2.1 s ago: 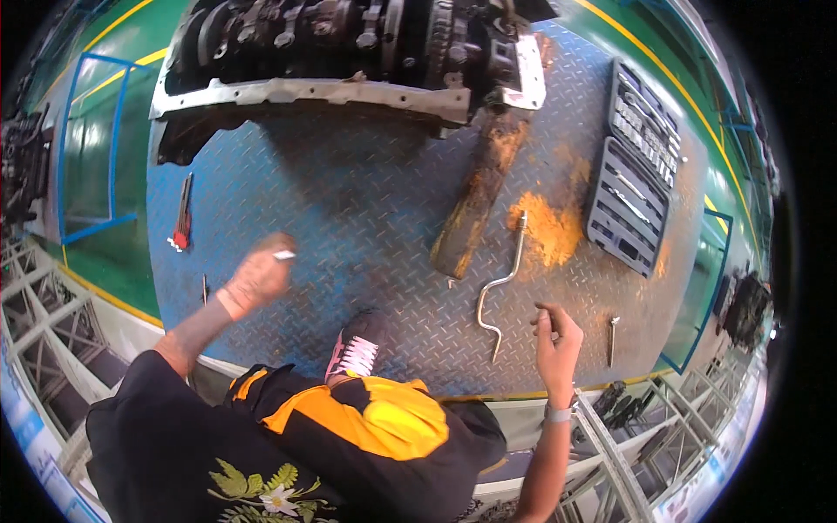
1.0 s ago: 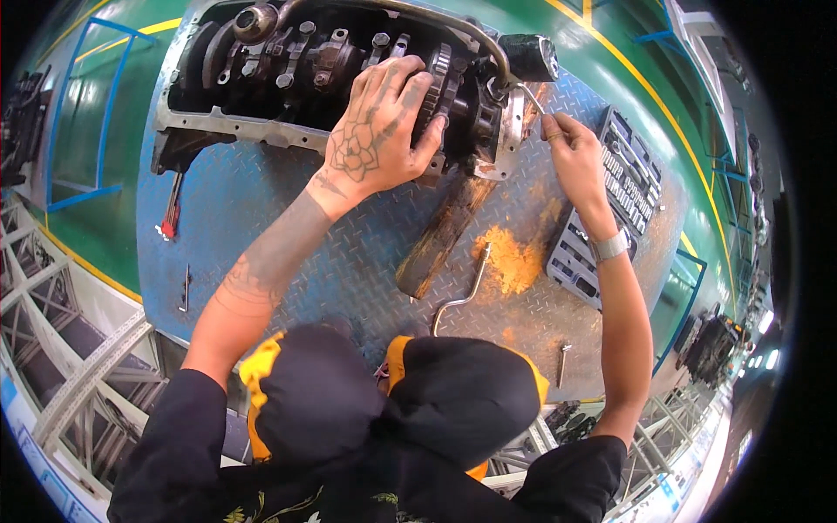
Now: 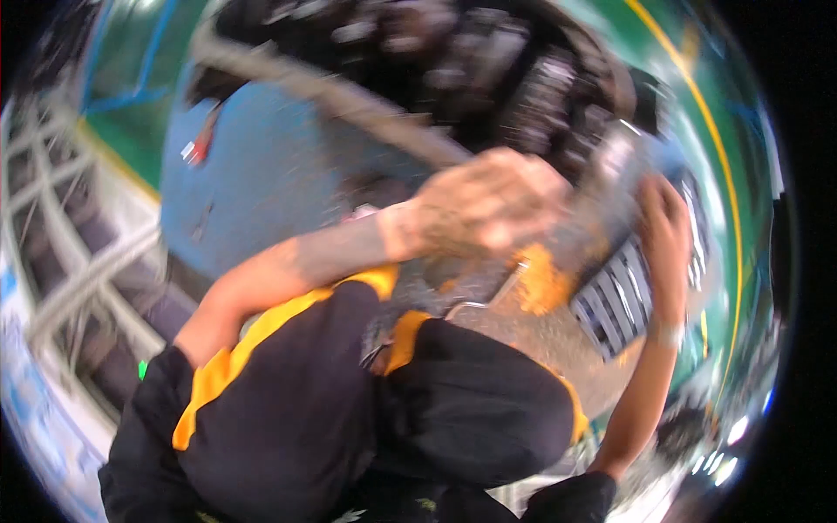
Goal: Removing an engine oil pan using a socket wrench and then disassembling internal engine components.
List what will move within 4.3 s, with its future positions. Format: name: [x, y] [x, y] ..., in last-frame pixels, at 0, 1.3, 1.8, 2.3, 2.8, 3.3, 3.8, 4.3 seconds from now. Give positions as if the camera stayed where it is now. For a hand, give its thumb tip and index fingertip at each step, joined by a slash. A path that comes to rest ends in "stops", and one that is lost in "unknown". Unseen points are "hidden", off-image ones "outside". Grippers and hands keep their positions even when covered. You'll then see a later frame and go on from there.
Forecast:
long L-shaped hex key: [633, 129] [328, 168] stops
long L-shaped hex key: [203, 221] [204, 214] [678, 281] [674, 192] [659, 130] [657, 128] [646, 122] [657, 127]
left hand: [524, 228]/[537, 218] [222, 204]/[223, 211] [713, 259]/[695, 268] [707, 135]/[689, 137] [704, 138]/[702, 141] [690, 121]/[683, 113] [685, 108]/[673, 93] [650, 142]/[662, 113]
right hand: [645, 186]/[635, 187] [484, 294]/[481, 287] [670, 277]/[708, 267] [750, 147]/[743, 153] [728, 124]/[720, 127] [730, 121]/[724, 111] unknown

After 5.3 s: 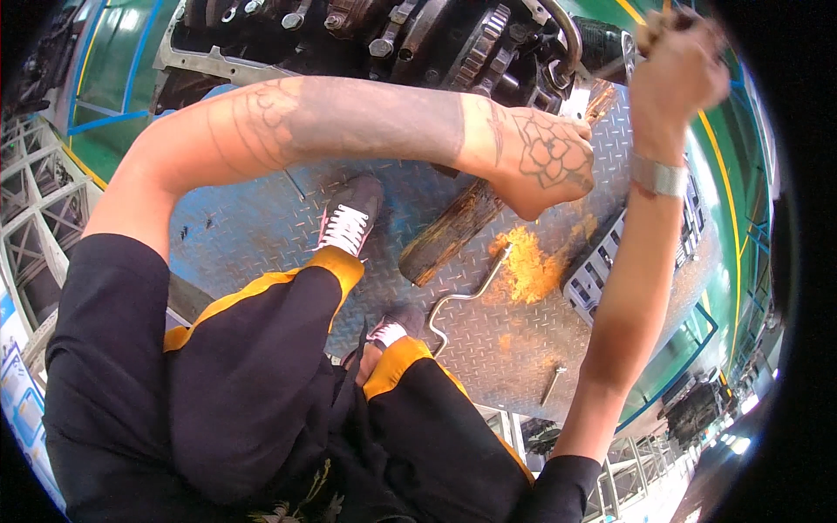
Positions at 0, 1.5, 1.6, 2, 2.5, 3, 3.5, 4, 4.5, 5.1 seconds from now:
long L-shaped hex key: [612, 67] hidden hidden hidden hidden hidden [491, 382] [515, 389] [484, 368] [482, 361]
oil pump housing with black filter and pickup tube: [575, 97] [483, 346] [475, 347] [486, 342] [486, 316] [487, 321] [482, 343] [485, 331] [456, 338] [459, 338]
left hand: [545, 197]/[551, 184] [568, 287]/[582, 291] [563, 289]/[575, 293] [553, 268]/[558, 270] [487, 297]/[498, 270] [468, 317]/[472, 291] [454, 346]/[461, 317] [469, 308]/[491, 306] [425, 334]/[467, 315] [446, 337]/[472, 312]

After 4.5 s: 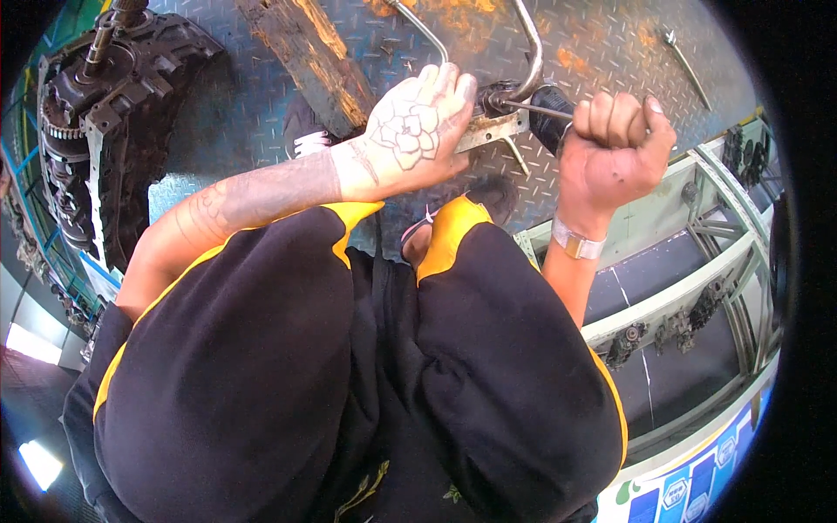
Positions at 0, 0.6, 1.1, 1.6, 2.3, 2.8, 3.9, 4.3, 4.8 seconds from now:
long L-shaped hex key: [560, 115] [558, 110] [567, 106] [591, 115] [581, 107] [581, 114] [545, 82] [546, 69] [562, 74]
oil pump housing with black filter and pickup tube: [497, 118] [501, 114] [483, 133] [482, 132] [471, 130] [474, 141] [488, 107] [492, 105] [487, 116]
left hand: [463, 154]/[468, 81] [488, 130]/[470, 71] [535, 101]/[543, 91] [540, 98]/[548, 91] [563, 99]/[577, 84] [555, 108]/[568, 100] [441, 141]/[453, 72] [439, 132]/[461, 68] [537, 77]/[559, 47]
right hand: [650, 98]/[634, 147] [652, 100]/[635, 143] [652, 107]/[638, 139] [674, 118]/[653, 110] [651, 96]/[633, 112] [661, 96]/[640, 117] [611, 37]/[609, 64] [604, 27]/[619, 69] [636, 46]/[625, 76]

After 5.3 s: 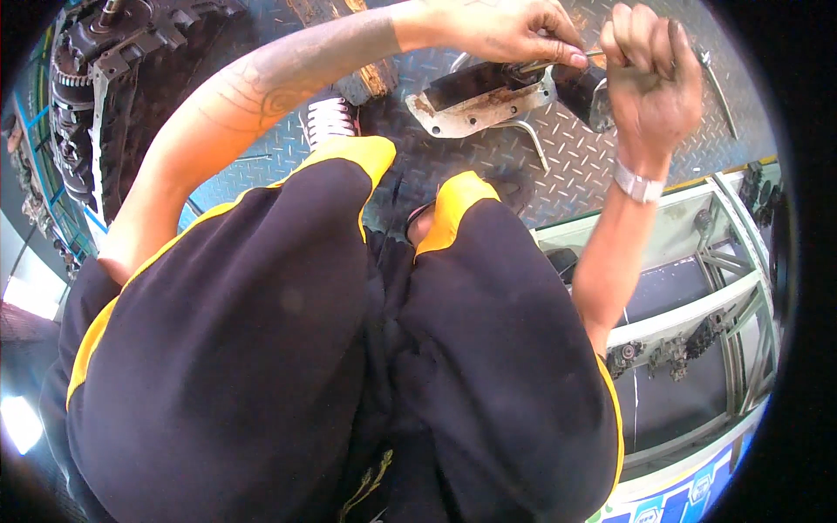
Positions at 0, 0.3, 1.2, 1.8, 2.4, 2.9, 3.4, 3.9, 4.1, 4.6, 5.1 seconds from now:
long L-shaped hex key: [588, 55] [601, 62] [602, 55] [607, 56] [589, 54] [574, 76] [583, 46] [608, 48] [578, 55] [602, 54] [609, 53]
oil pump housing with black filter and pickup tube: [502, 97] [483, 92] [490, 99] [492, 100] [492, 96] [476, 112] [499, 92] [517, 90] [501, 93] [503, 99] [497, 91]
left hand: [579, 65]/[567, 56] [570, 64]/[565, 54] [564, 67]/[571, 61] [564, 67]/[566, 61] [558, 65]/[556, 56] [535, 93]/[530, 80] [540, 82]/[537, 66] [569, 74]/[568, 59] [560, 70]/[561, 61] stops
right hand: [676, 39]/[661, 65] [646, 55]/[624, 92] [660, 58]/[639, 30] [632, 22]/[648, 46] [667, 53]/[621, 18] [633, 101]/[626, 84] [618, 33]/[632, 82] [653, 36]/[647, 39] [648, 61]/[625, 36] [644, 42]/[654, 69] [664, 39]/[657, 45]

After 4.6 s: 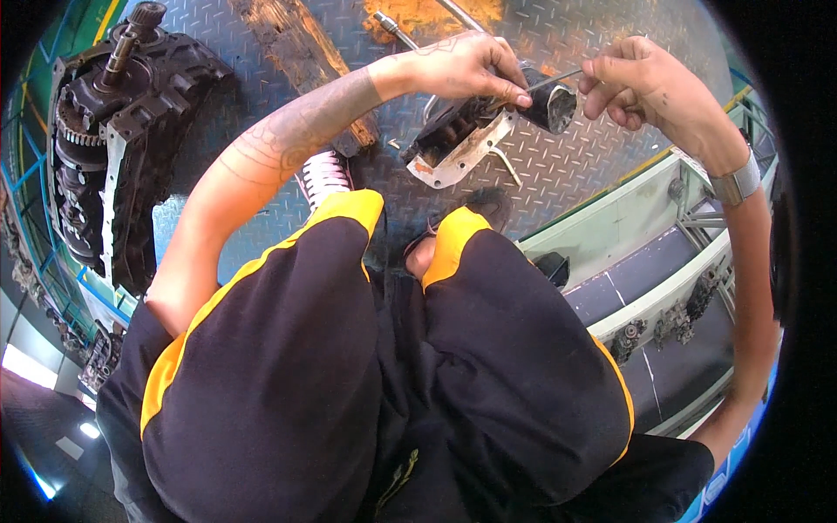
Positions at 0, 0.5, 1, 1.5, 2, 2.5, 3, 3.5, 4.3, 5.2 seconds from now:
left hand: [522, 104]/[518, 89] [522, 105]/[517, 91] [517, 106]/[514, 89] [525, 111]/[525, 93] [530, 104]/[518, 91] [522, 98]/[515, 87] [525, 91]/[530, 87] [520, 93]/[521, 85] [488, 113]/[479, 94] [492, 114]/[484, 95]
right hand: [583, 64]/[596, 82] [602, 54]/[599, 58] [593, 37]/[583, 32] [598, 78]/[585, 64] [593, 78]/[582, 69] [564, 77]/[554, 63] [551, 54]/[545, 53] [564, 51]/[546, 46] [560, 60]/[542, 58] [565, 49]/[547, 55]

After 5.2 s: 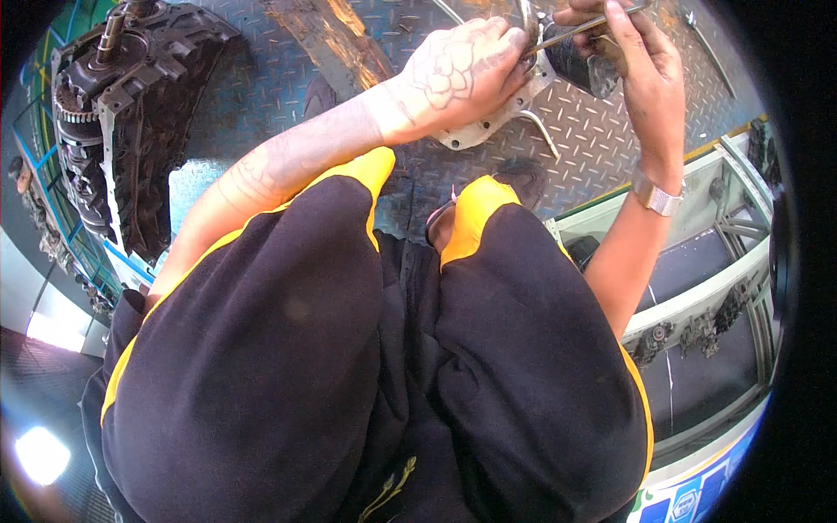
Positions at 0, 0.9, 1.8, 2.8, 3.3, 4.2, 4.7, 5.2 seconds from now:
long L-shaped hex key: [578, 30] [585, 29] [585, 12] [578, 39] [570, 29] [567, 49] [569, 58] [576, 45]
oil pump housing with black filter and pickup tube: [513, 99] [499, 104] [494, 92] [489, 105] [515, 110] [519, 109] [513, 116] [516, 119]
left hand: [524, 69]/[515, 47] [518, 74]/[505, 57] [551, 35]/[555, 29] [568, 59]/[567, 38] [529, 80]/[514, 55] [534, 80]/[523, 53] [539, 92]/[519, 73] [542, 90]/[523, 72]
right hand: outside/[584, 0] [589, 5]/[599, 7] [651, 8]/[626, 0] [672, 6]/outside outside unknown

